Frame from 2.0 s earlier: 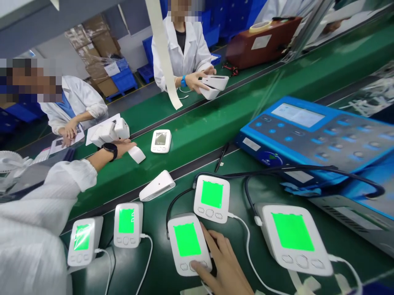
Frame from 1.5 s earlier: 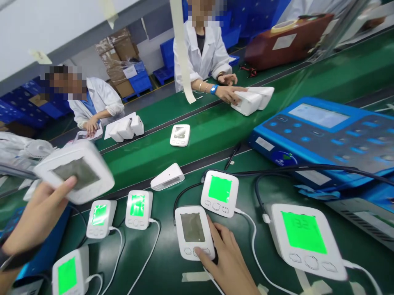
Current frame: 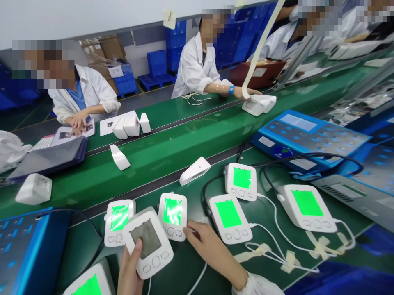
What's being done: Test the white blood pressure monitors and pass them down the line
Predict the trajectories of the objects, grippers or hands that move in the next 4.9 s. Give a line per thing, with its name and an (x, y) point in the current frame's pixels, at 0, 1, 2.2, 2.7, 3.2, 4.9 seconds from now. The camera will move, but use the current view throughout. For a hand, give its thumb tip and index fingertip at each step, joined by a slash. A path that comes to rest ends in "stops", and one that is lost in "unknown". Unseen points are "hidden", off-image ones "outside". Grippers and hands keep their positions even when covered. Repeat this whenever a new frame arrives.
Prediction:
white blood pressure monitor: (148, 242) (157, 251) (175, 225) (176, 226) (177, 224) (175, 218)
white blood pressure monitor: (173, 216) (173, 216) (154, 206) (155, 207) (158, 205) (169, 132)
white power cable: (201, 275) outside (200, 282) stops
left hand: (140, 237)/(134, 227) (149, 238)/(148, 231) (151, 212)/(157, 226) (158, 214)/(164, 225) (153, 209)/(161, 216) (199, 135)/(186, 118)
right hand: (183, 225)/(188, 239) (181, 257)/(183, 267) (178, 235)/(181, 208) (180, 239)/(183, 209) (182, 238)/(185, 208) (179, 230)/(182, 200)

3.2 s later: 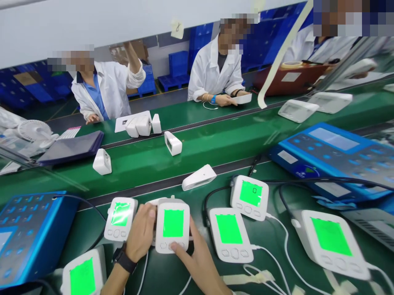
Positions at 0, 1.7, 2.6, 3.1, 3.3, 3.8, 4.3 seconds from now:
white blood pressure monitor: (172, 226) (171, 220) (171, 223) (166, 219) stops
white blood pressure monitor: (158, 204) (176, 134) (192, 148) stops
white blood pressure monitor: (172, 143) hidden hidden (209, 195) (210, 196) (138, 262) hidden
white power cable: hidden hidden (151, 237) (151, 237) (151, 237) (145, 259) (139, 281)
left hand: (150, 208)/(158, 215) (202, 143)/(192, 123) unknown
right hand: (175, 241)/(184, 213) (174, 232)/(181, 203) (174, 232)/(180, 206) (177, 232)/(174, 211) (182, 234)/(175, 211) (176, 261)/(160, 253) (125, 233)/(125, 240)

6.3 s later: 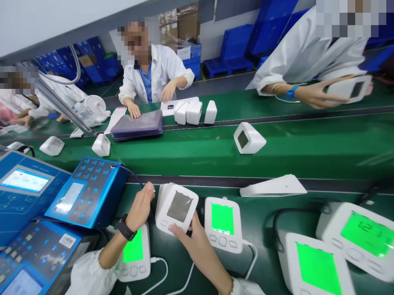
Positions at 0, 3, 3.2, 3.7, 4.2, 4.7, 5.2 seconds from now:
white blood pressure monitor: (178, 210) (170, 209) (166, 201) (162, 203) stops
white blood pressure monitor: (249, 138) outside outside outside (109, 291) outside (132, 268)
white power cable: (164, 273) (164, 273) (164, 273) (155, 292) outside outside hidden
left hand: (154, 184)/(152, 199) outside outside outside/(107, 273) (103, 275)/(110, 265) (116, 284)/(120, 279) (105, 257)/(122, 246)
right hand: (172, 221)/(179, 203) (167, 222)/(178, 198) (162, 212)/(174, 194) (150, 264)/(153, 270) (146, 275)/(152, 293) outside outside/(139, 251)

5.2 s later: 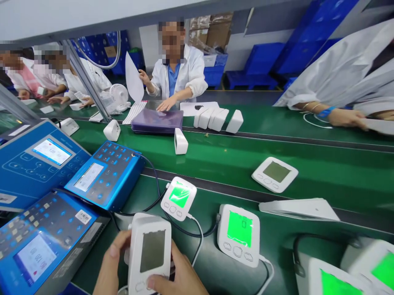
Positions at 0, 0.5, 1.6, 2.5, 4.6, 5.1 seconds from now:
white blood pressure monitor: (150, 254) (152, 248) (148, 240) (136, 246) (142, 245) (142, 245)
white blood pressure monitor: hidden hidden (129, 223) hidden (223, 154) (223, 154)
white blood pressure monitor: (180, 141) (180, 141) (180, 141) (180, 141) outside outside
left hand: (123, 238)/(133, 231) (133, 227)/(132, 238) (123, 236)/(127, 227) unknown
right hand: (151, 285)/(150, 240) (154, 274)/(157, 234) (147, 269)/(150, 229) (146, 265)/(155, 222) outside (153, 294)/(138, 266)

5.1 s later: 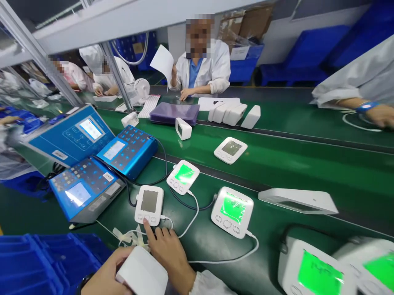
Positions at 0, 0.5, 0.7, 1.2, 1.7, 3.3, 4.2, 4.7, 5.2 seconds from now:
white blood pressure monitor: (142, 273) (192, 265) (243, 294) outside outside outside hidden hidden outside
white blood pressure monitor: hidden outside outside outside outside hidden outside (357, 170) outside
left hand: outside/(138, 252) (172, 277)/(182, 259) unknown
right hand: (153, 241)/(144, 220) (203, 275)/(191, 267) outside outside unknown

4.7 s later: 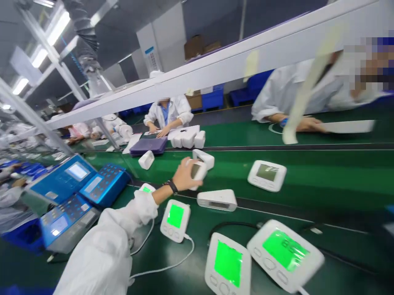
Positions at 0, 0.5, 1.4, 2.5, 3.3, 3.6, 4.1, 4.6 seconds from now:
white blood pressure monitor: (197, 174) (239, 166) stops
white blood pressure monitor: (204, 158) (204, 158) (189, 203) (184, 197) (208, 203) (211, 201) stops
white blood pressure monitor: (146, 160) (146, 160) (146, 160) (146, 160) (146, 160) (146, 160) (191, 155) (232, 257)
left hand: (200, 183)/(198, 161) (202, 150)/(207, 144) (197, 205)/(186, 189) (180, 205)/(175, 189) (199, 211)/(208, 185) (200, 209)/(214, 186) (197, 164)/(191, 150) (208, 233)/(216, 229)

